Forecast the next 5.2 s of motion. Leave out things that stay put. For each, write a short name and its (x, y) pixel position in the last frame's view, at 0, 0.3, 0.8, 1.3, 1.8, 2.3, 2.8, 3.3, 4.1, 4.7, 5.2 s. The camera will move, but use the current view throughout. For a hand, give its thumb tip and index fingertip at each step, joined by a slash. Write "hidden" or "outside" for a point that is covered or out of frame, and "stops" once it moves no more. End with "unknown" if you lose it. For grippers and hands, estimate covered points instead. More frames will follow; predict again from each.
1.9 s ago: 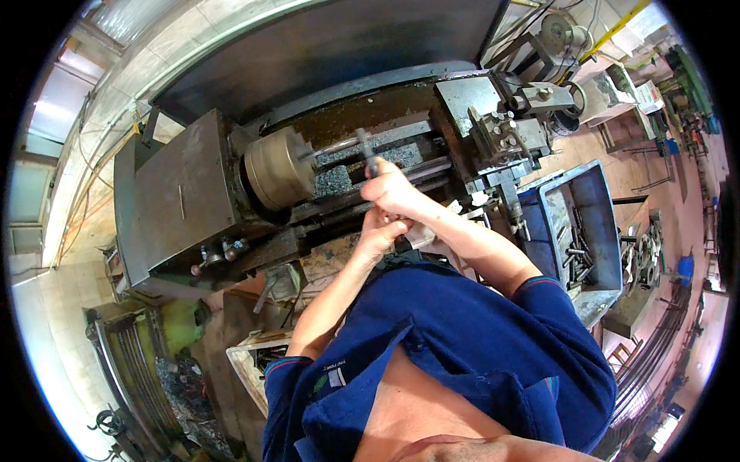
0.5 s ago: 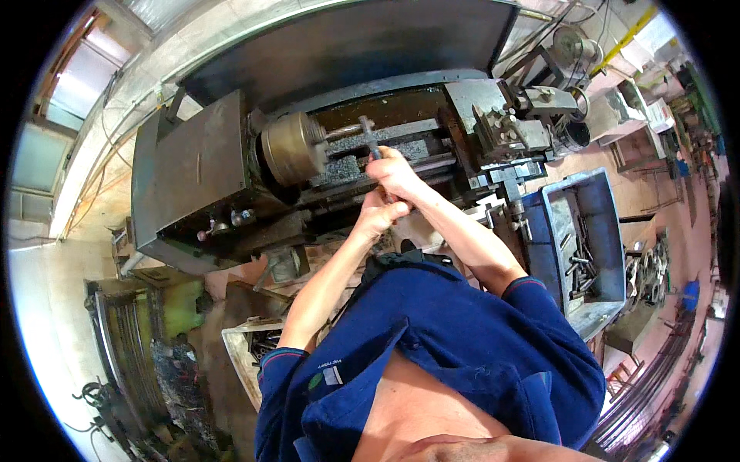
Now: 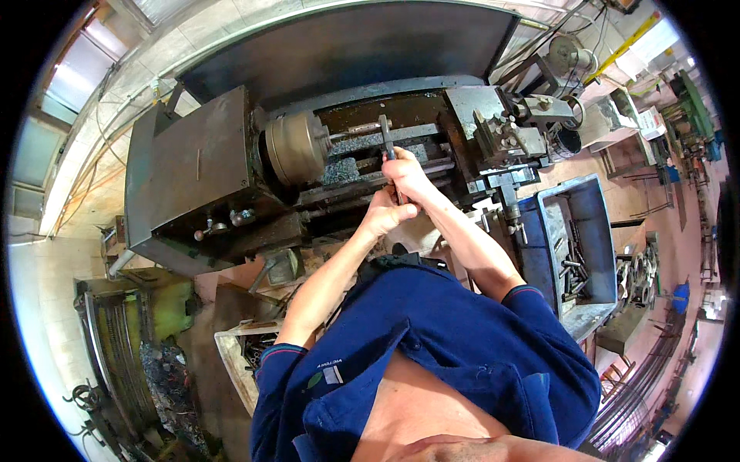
red-handled metal pliers: (391, 154) (425, 164) (485, 215) (562, 267) (466, 268) (424, 268) (426, 266) (368, 298) (404, 264) (423, 188) (421, 151)
short steel tube: (371, 127) (416, 130) (502, 202) (588, 266) hidden hidden hidden hidden hidden hidden hidden
short steel tube: hidden hidden hidden hidden hidden hidden (243, 353) (318, 293) (377, 242) (406, 158) (399, 124)
left hand: (418, 211)/(414, 192) (434, 227)/(425, 199) (453, 258)/(444, 209) (424, 266)/(421, 251) (350, 304)/(341, 291) (256, 340)/(247, 335) (245, 354)/(240, 351) (301, 310)/(308, 300) (344, 269)/(346, 261) (435, 253)/(433, 220) (445, 209)/(436, 184)
right hand: (385, 167)/(386, 164) (415, 179)/(416, 170) (469, 226)/(470, 210) (559, 267)/(556, 254) (479, 264)/(458, 261) (434, 261)/(415, 263) (435, 264)/(419, 261) (381, 320)/(370, 310) (402, 287)/(397, 276) (413, 204)/(415, 197) (413, 170)/(414, 159)

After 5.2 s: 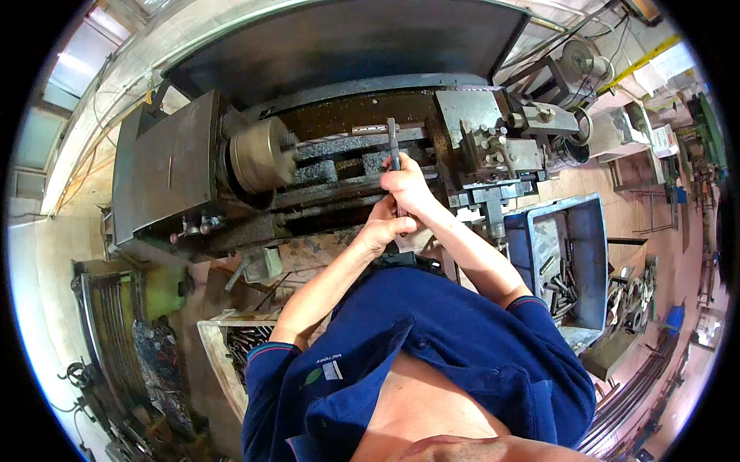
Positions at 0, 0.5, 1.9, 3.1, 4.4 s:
red-handled metal pliers: (395, 159) (347, 165) (345, 165) (346, 162) (537, 284)
short steel tube: (373, 129) (330, 141) (325, 140) (328, 136) hidden
left hand: (415, 225)/(412, 195) (377, 231)/(377, 209) (378, 230)/(375, 203) (374, 224)/(376, 211) (375, 282)/(367, 266)
right hand: (385, 180)/(389, 168) (343, 185)/(349, 179) (339, 185)/(344, 177) (339, 179)/(344, 176) (541, 284)/(537, 271)

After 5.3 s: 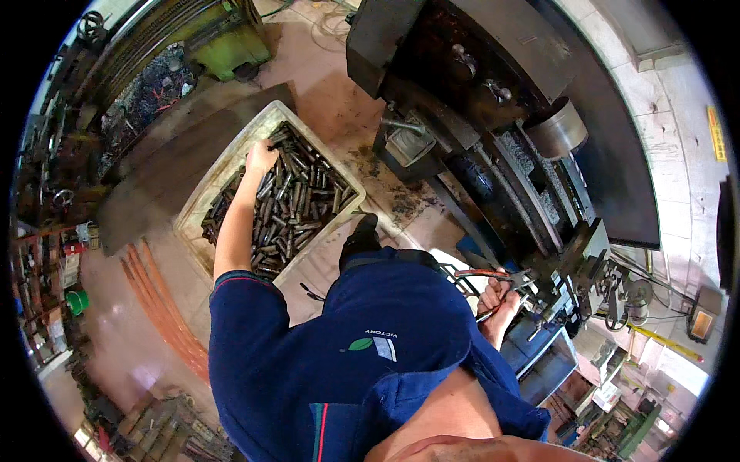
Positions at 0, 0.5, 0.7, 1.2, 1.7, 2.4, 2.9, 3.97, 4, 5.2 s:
red-handled metal pliers: (506, 280) (499, 282) (501, 279) (484, 264) (491, 276) (492, 255) (513, 263) (565, 221) (566, 219) (547, 183)
short steel tube: hidden hidden (275, 142) (407, 161) (512, 217) (509, 229) (530, 237) (580, 198) (579, 197) (559, 160)
left hand: (275, 152)/(273, 147) (279, 154)/(275, 156) (274, 152)/(268, 152) (386, 141)/(380, 143) (502, 200)/(503, 198) (507, 224)/(504, 223) (492, 226)/(498, 218) (542, 259)/(544, 240) (543, 259)/(545, 240) (519, 227)/(523, 217)
right hand: (510, 289)/(502, 271) (506, 289)/(493, 274) (506, 287)/(494, 271) (475, 289)/(465, 262) (480, 304)/(469, 273) (474, 268)/(478, 254) (497, 261)/(502, 258) (558, 221)/(559, 218) (557, 220)/(558, 217) (529, 182)/(531, 183)

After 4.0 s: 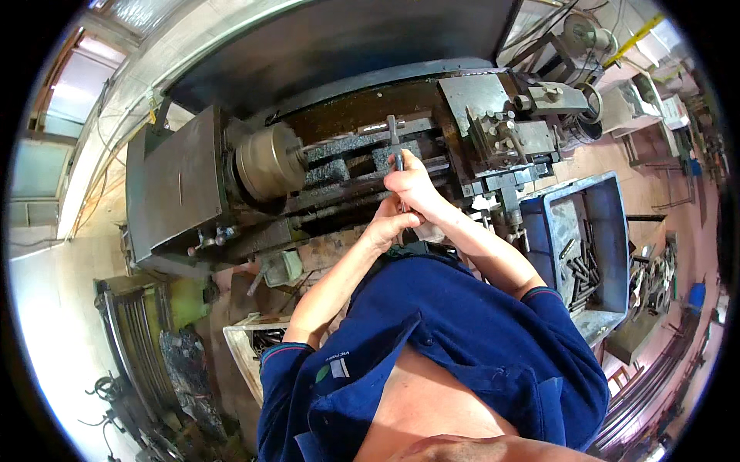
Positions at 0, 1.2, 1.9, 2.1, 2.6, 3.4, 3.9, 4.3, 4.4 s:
red-handled metal pliers: (398, 158) (349, 166) (333, 162) (347, 161) (348, 167) (355, 165) (351, 168) (415, 173) (435, 187)
short steel tube: (378, 127) (328, 141) (318, 137) (328, 138) (329, 142) (335, 139) (327, 144) (409, 135) (439, 151)
left hand: (420, 221)/(417, 189) (375, 230)/(377, 208) (370, 221)/(367, 205) (376, 219)/(371, 204) (382, 227)/(381, 210) (390, 224)/(390, 206) (386, 229)/(385, 207) (418, 241)/(419, 208) (429, 253)/(424, 209)
right hand: (388, 178)/(393, 166) (338, 191)/(344, 185) (319, 185)/(332, 173) (333, 187)/(342, 180) (344, 187)/(348, 181) (352, 182)/(355, 177) (346, 188)/(352, 182) (401, 187)/(404, 178) (416, 209)/(419, 190)

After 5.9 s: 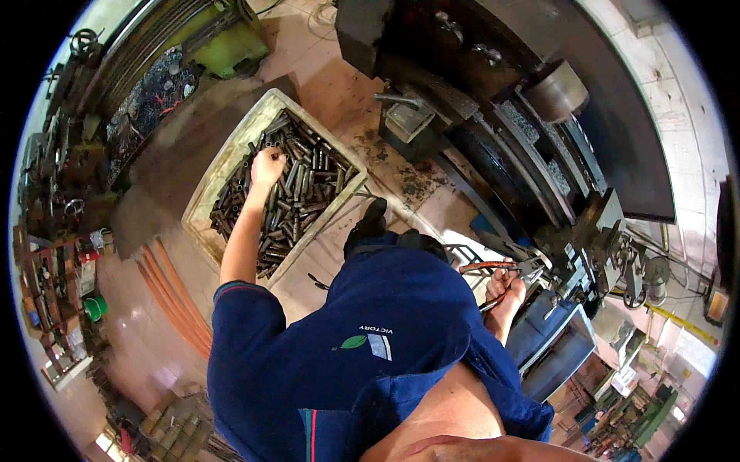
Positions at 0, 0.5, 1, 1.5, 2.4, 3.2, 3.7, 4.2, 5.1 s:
red-handled metal pliers: (510, 270) (504, 250) (468, 217) (476, 236) (536, 228) (575, 189) (561, 163) (565, 171) (557, 158)
short steel tube: hidden (280, 151) (429, 169) (469, 207) (555, 201) (585, 162) (568, 136) (572, 144) (564, 134)
left hand: (287, 155)/(280, 154) (286, 156)/(279, 157) (424, 162)/(422, 177) (483, 207)/(460, 212) (486, 250)/(504, 234) (549, 230)/(553, 213) (541, 214)/(544, 201) (543, 219)/(547, 205) (535, 213)/(541, 197)
right hand: (519, 277)/(508, 261) (505, 259)/(500, 242) (461, 240)/(456, 229) (466, 256)/(468, 247) (521, 224)/(524, 221) (562, 189)/(567, 185) (549, 166)/(552, 166) (550, 169)/(555, 168) (548, 162)/(550, 162)

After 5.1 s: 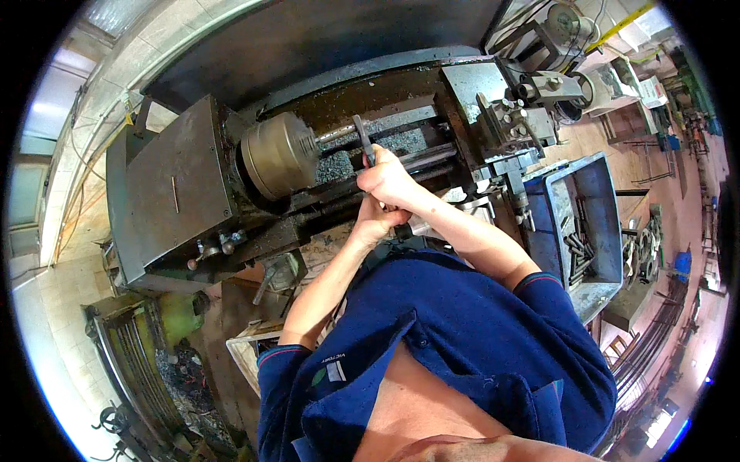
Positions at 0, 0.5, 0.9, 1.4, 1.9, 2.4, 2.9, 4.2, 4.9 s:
red-handled metal pliers: (369, 154) (362, 153) (364, 153) (382, 148) (368, 151) (414, 148) (490, 215) (454, 257) (425, 272)
short steel tube: (345, 131) (335, 131) (341, 128) (355, 122) (346, 125) (395, 116) (506, 204) hidden hidden
left hand: (413, 214)/(405, 188) (407, 212)/(401, 194) (407, 214)/(400, 191) (413, 212)/(407, 190) (405, 213)/(401, 190) (429, 217)/(427, 189) (460, 255)/(452, 208) (295, 347)/(289, 343) (300, 364)/(305, 363)
right hand: (366, 175)/(371, 164) (361, 176)/(364, 169) (362, 172)/(365, 169) (371, 169)/(374, 165) (365, 171)/(368, 166) (403, 164)/(405, 159) (471, 226)/(473, 206) (466, 257)/(445, 250) (436, 273)/(418, 268)

